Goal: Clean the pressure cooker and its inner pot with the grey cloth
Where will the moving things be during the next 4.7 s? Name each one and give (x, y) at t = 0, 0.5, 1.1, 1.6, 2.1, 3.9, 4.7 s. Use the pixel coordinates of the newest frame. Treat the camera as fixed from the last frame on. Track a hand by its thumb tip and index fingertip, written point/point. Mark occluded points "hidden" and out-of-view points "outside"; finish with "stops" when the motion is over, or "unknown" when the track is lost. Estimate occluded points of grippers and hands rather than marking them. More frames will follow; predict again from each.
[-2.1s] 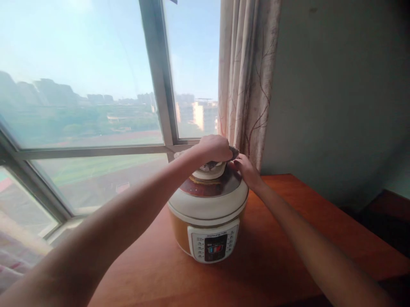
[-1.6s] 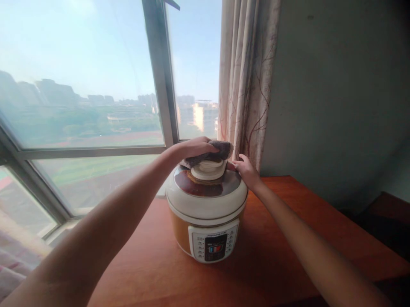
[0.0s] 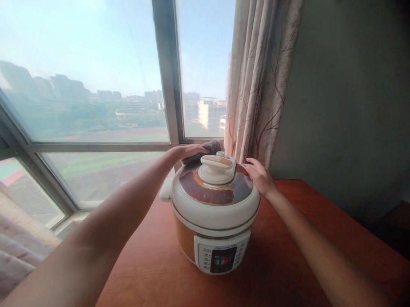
grey cloth: (205, 151) (187, 171) (173, 187) (178, 168) (174, 202) (187, 177) (224, 198)
left hand: (210, 153)/(207, 158) (186, 187)/(198, 168) (180, 205)/(177, 174) (182, 167)/(185, 169) (190, 229)/(181, 197) (201, 192)/(207, 171) (260, 246)/(270, 213)

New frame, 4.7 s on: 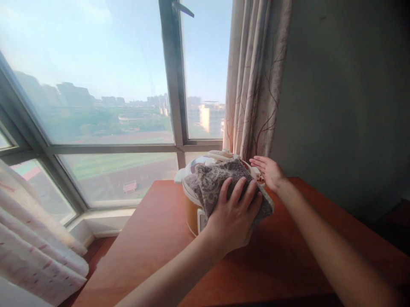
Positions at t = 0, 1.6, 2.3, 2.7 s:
grey cloth: (224, 186) hidden (270, 195) (316, 176)
right hand: (259, 157)/(254, 158) (261, 178)/(256, 168) (293, 196)/(273, 184) (315, 172)/(315, 158)

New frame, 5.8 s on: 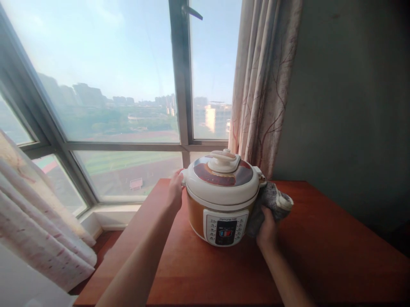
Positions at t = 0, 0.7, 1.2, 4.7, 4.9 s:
grey cloth: (269, 207) (256, 171) (260, 167) (262, 214) (254, 227)
right hand: (260, 207)/(260, 199) (252, 172)/(251, 162) (257, 163)/(255, 170) (253, 218)/(251, 210) (238, 237)/(250, 220)

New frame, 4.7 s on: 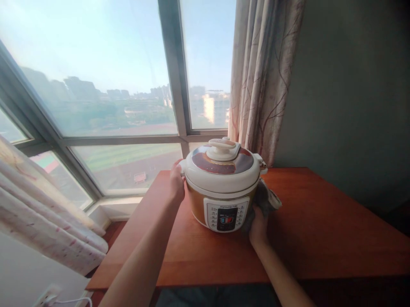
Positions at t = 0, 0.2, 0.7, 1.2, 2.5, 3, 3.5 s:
grey cloth: (263, 201) (255, 214) (261, 182) (260, 211) hidden (255, 223) (208, 255)
right hand: (253, 205)/(252, 197) (239, 224)/(251, 207) (248, 197)/(255, 178) (250, 214)/(251, 202) unknown

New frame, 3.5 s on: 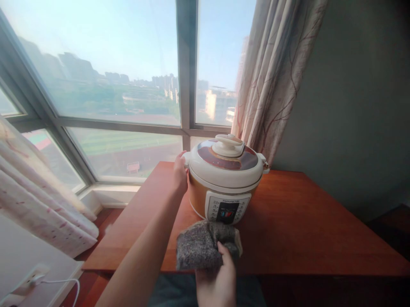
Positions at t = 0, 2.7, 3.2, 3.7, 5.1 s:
grey cloth: (206, 245) (218, 192) (212, 230) (203, 167) (166, 210)
right hand: (220, 241)/(211, 230) (215, 233)/(199, 210) (215, 258)/(200, 248) (189, 190)/(186, 171) (173, 178)/(168, 184)

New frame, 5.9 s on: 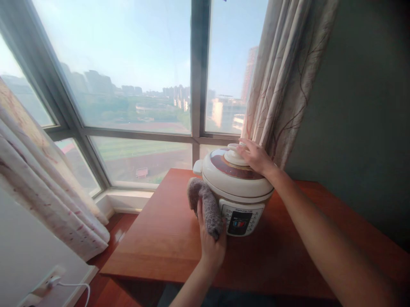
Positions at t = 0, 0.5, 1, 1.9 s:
grey cloth: (206, 206) (195, 194) (215, 222) (212, 222)
left hand: (221, 217)/(208, 202) (200, 191)/(200, 189) (228, 236)/(210, 220) (230, 231)/(217, 219)

